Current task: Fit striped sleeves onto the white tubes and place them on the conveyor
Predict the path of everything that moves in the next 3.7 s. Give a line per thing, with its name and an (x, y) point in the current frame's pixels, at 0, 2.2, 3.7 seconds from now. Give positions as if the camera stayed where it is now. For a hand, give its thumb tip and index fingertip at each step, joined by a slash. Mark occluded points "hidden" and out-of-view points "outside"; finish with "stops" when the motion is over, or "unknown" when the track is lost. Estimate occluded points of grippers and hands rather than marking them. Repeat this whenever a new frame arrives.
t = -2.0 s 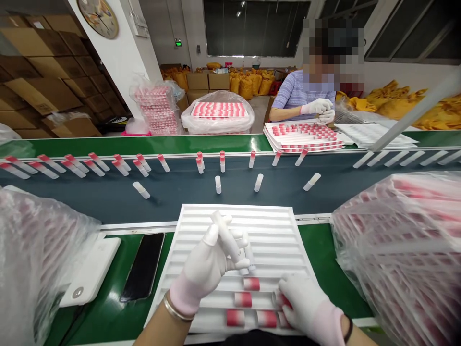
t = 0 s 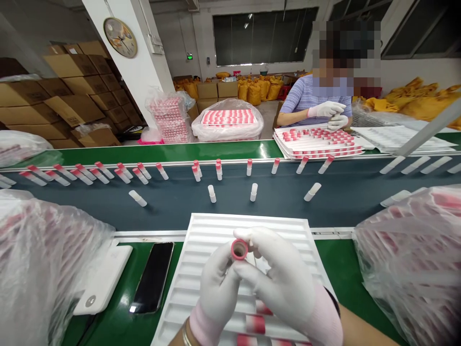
white tube: (212, 193) (223, 271) hidden
pink striped sleeve: (263, 307) hidden (239, 270)
left hand: (242, 256)/(250, 257) (231, 266)/(232, 263) (247, 266)/(250, 259)

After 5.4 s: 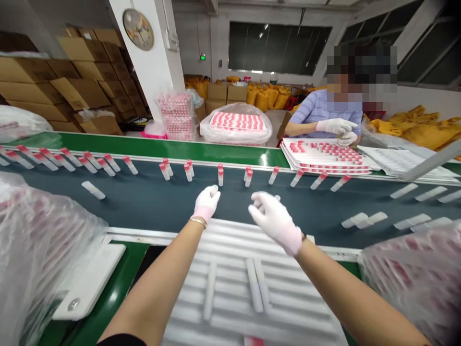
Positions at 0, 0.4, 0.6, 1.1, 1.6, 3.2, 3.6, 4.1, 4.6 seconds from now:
white tube: (215, 191) (221, 257) (222, 269) (250, 289) hidden (259, 182) (251, 182) (251, 182) hidden
pink striped sleeve: hidden hidden (254, 334) (274, 291) (257, 282) (265, 174) (252, 174) (252, 174) hidden
white tube: (277, 199) (277, 199) (277, 199) (277, 199) (277, 199) (277, 199) (277, 199) (277, 199) (241, 197)
pink striped sleeve: hidden outside outside outside outside outside outside outside (318, 337)
left hand: (222, 194)/(220, 193) (232, 264)/(231, 264) (228, 276)/(227, 265) (249, 302)/(255, 314) (259, 292)/(269, 286) (209, 269)/(204, 240) (212, 292)/(216, 258) (221, 279)/(220, 272) (244, 201)/(241, 200)

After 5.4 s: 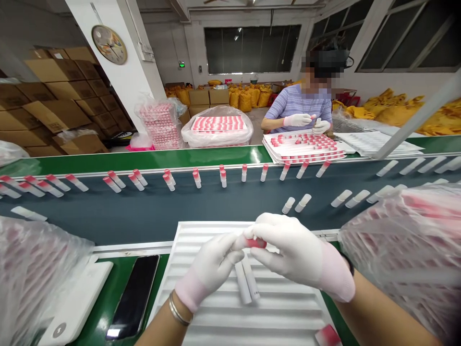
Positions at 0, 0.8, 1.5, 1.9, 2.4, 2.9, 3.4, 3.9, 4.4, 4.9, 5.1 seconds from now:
white tube: (240, 242) hidden hidden hidden (226, 178) hidden hidden hidden hidden hidden hidden
pink striped sleeve: (256, 241) (240, 257) (229, 251) (223, 237) (228, 170) hidden hidden hidden hidden hidden hidden
white tube: hidden hidden hidden hidden hidden hidden (233, 265) (251, 273) (223, 260) hidden hidden
pink striped sleeve: (328, 336) hidden hidden hidden hidden hidden (327, 335) (267, 271) (246, 259) (227, 262) (227, 267)
left hand: (240, 251)/(250, 247) (240, 262)/(244, 264) (229, 254)/(236, 243) (225, 244)/(214, 224) (203, 282)/(204, 260) (196, 291)/(201, 281) (239, 272)/(234, 268) (254, 279)/(257, 283) (227, 265)/(232, 265) (225, 266)/(234, 257) (228, 271)/(234, 276)
right hand: (256, 247)/(253, 248) (234, 268)/(236, 268) (224, 255)/(222, 252) (217, 245)/(217, 250) (228, 173)/(231, 174) (229, 182)/(234, 178) outside/(331, 343) (269, 283)/(267, 283) (241, 270)/(241, 264) (215, 277)/(219, 268) (219, 281)/(221, 278)

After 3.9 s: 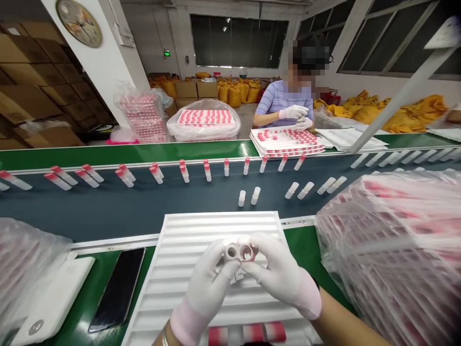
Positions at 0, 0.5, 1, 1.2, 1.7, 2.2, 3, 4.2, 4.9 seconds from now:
white tube: (231, 253) (208, 244) hidden hidden hidden hidden hidden hidden hidden
pink striped sleeve: (248, 252) (228, 242) (209, 245) (210, 250) (209, 249) (200, 245) (196, 236) hidden hidden
white tube: (242, 198) (242, 198) (242, 198) (242, 198) (242, 198) (242, 198) (242, 198) (242, 198) (215, 218)
pink striped sleeve: (275, 332) hidden hidden hidden hidden hidden hidden hidden (278, 285)
left hand: (235, 258)/(238, 262) (210, 248)/(215, 249) (208, 249)/(216, 241) (210, 253)/(216, 258) (209, 253)/(216, 259) (200, 250)/(206, 257) (197, 244)/(192, 226) (198, 198)/(188, 182) (221, 226)/(223, 227)
right hand: (248, 261)/(247, 261) (222, 251)/(223, 247) (197, 258)/(201, 249) (200, 261)/(202, 257) (200, 260)/(200, 257) (187, 245)/(194, 244) (192, 241)/(191, 243) (252, 247)/(248, 252) (276, 286)/(273, 291)

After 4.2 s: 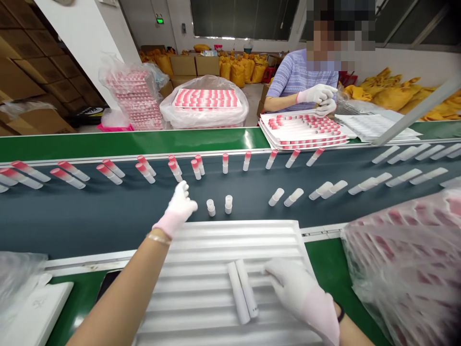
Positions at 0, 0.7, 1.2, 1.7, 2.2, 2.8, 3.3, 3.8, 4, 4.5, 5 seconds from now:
white tube: (211, 208) (229, 259) (246, 289) hidden hidden hidden hidden hidden hidden (200, 194) (206, 172)
pink striped sleeve: hidden (309, 336) (267, 294) (254, 307) (248, 300) (238, 308) (233, 305) (226, 288) (222, 282) (208, 182) (206, 162)
white tube: (228, 204) (228, 204) (228, 204) (228, 204) (228, 204) (228, 204) (228, 204) (228, 204) (228, 204) (228, 204) (172, 212)
left hand: (200, 203)/(187, 182) (234, 261)/(237, 261) (253, 291)/(260, 280) (262, 332)/(260, 328) (243, 299)/(257, 300) (244, 310)/(254, 321) (232, 298)/(245, 307) (232, 290)/(241, 302) (229, 286)/(235, 273) (187, 228)/(145, 204) (183, 211)/(182, 203)
right hand: (271, 275)/(264, 280) (309, 341)/outside (266, 297)/(269, 310) (249, 334)/(254, 336) (243, 316)/(240, 309) (236, 335)/(228, 327) (222, 319)/(235, 338) (219, 316)/(217, 308) (225, 301)/(214, 301) (208, 192)/(208, 167) (205, 168)/(215, 151)

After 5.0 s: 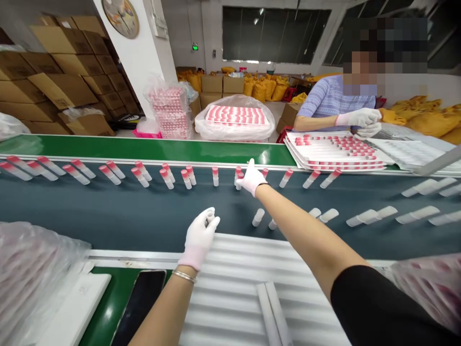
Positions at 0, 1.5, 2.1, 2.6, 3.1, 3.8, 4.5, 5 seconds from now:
white tube: (210, 219) outside outside (273, 334) hidden hidden hidden (235, 239)
pink striped sleeve: hidden (296, 332) (282, 293) (281, 300) (265, 315) (259, 300) (258, 297) (249, 216)
left hand: (215, 219)/(213, 210) (273, 325)/(275, 326) (254, 301)/(255, 317) (261, 302)/(260, 313) (267, 320)/(276, 311) (264, 308)/(271, 328) (261, 308)/(252, 270) (223, 254)/(192, 217)
right hand: (239, 180)/(248, 164) outside (278, 313)/(270, 286) (275, 315)/(286, 327) (267, 345)/outside (253, 321)/(264, 317) (261, 325)/(253, 324) (242, 223)/(243, 217)

